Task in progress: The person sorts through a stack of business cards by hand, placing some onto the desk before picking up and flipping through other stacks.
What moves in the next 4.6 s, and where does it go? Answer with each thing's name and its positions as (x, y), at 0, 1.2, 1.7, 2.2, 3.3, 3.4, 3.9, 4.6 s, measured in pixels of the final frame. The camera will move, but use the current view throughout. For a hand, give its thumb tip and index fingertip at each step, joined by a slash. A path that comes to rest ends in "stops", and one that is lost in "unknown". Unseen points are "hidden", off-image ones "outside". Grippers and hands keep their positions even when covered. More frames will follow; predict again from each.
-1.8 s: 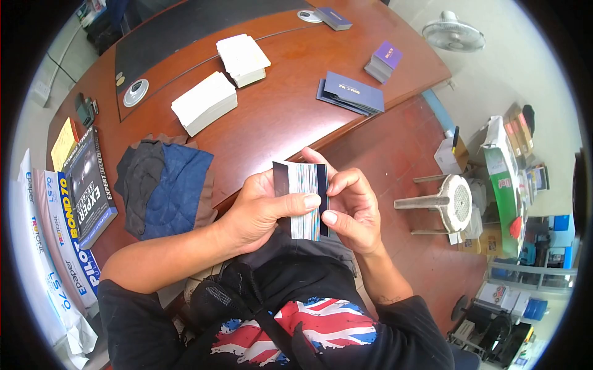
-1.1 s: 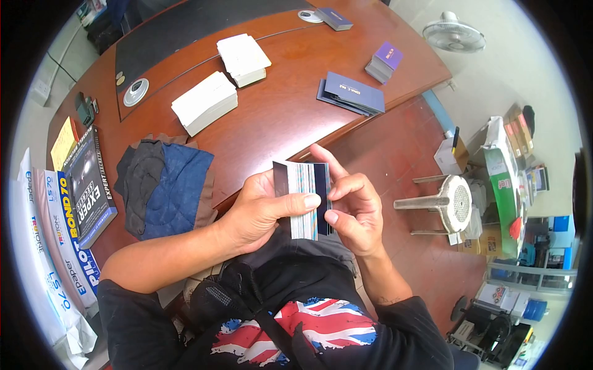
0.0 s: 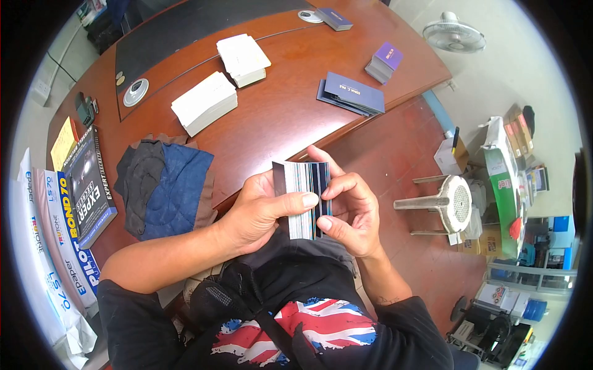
right hand: (320, 223)/(328, 198) (311, 227)/(322, 201) (315, 225)/(324, 200) (314, 226)/(324, 201) (306, 223)/(316, 201) (305, 226)/(317, 199) (311, 222)/(321, 200) (305, 227)/(315, 199)

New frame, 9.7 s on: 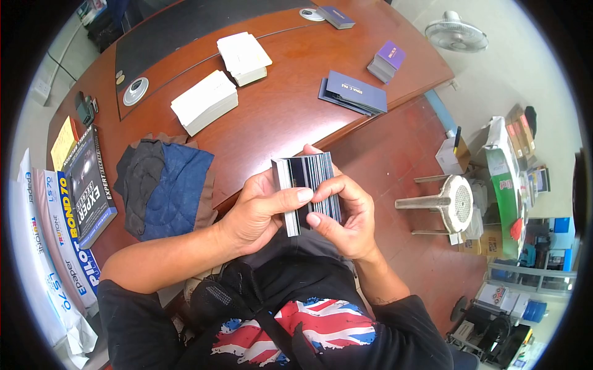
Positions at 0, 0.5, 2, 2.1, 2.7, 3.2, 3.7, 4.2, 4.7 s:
right hand: (309, 220)/(316, 202) (298, 227)/(310, 198) (295, 229)/(308, 193) (295, 228)/(309, 192) (296, 227)/(309, 191) (304, 222)/(311, 193) (296, 225)/(301, 193) stops

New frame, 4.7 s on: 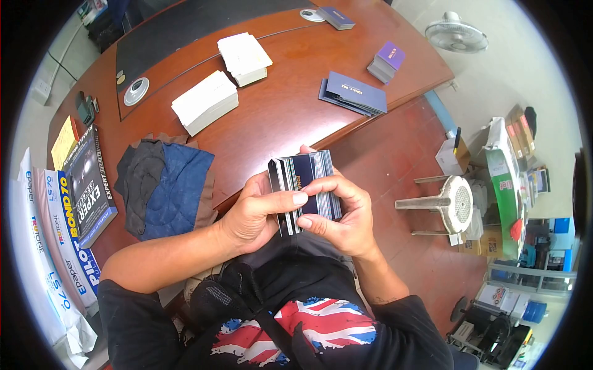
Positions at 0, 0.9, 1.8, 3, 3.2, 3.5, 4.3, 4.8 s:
right hand: (297, 225)/(305, 195) (298, 222)/(307, 196) (296, 226)/(305, 200) (294, 226)/(305, 200) (294, 225)/(307, 200) (296, 225)/(307, 198) (297, 220)/(304, 196) (303, 214)/(308, 193)

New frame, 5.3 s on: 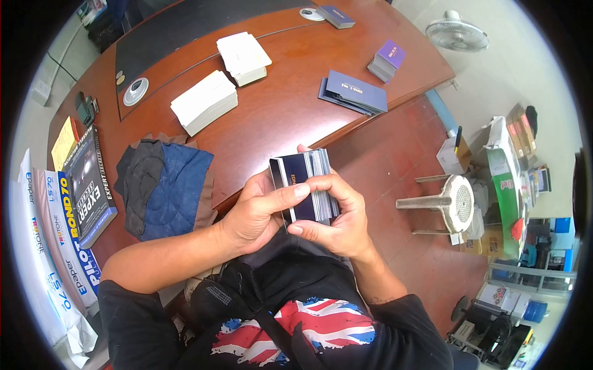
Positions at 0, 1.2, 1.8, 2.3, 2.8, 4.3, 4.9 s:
right hand: (292, 224)/(300, 193) (294, 222)/(301, 190) (307, 213)/(307, 192) (292, 225)/(302, 197) (293, 225)/(303, 197) (294, 223)/(299, 196) (295, 220)/(300, 196)

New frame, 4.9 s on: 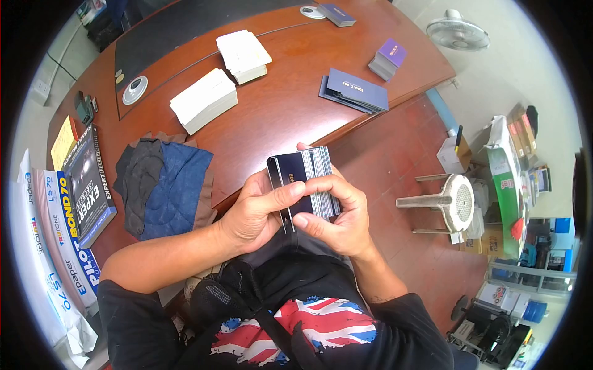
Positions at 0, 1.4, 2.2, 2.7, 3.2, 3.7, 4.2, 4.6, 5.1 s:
thick stack of navy business cards: (303, 187) (302, 186) (287, 205) (303, 220) (308, 216) (313, 195) (294, 129) (281, 136) (281, 136)
left hand: (299, 183)/(311, 159) (302, 183)/(314, 161) (291, 167)/(305, 198) (313, 203)/(320, 167) (311, 201)/(315, 162) (315, 216)/(326, 170) (327, 222)/(332, 222) (332, 248)/(322, 234) (326, 252)/(320, 234)
right hand: (296, 220)/(301, 196) (286, 228)/(297, 190) (282, 238)/(304, 200) (280, 254)/(305, 207) (290, 253)/(314, 206) (295, 240)/(323, 191) (291, 163)/(302, 115) (308, 153)/(326, 89) (354, 111)/(354, 70)

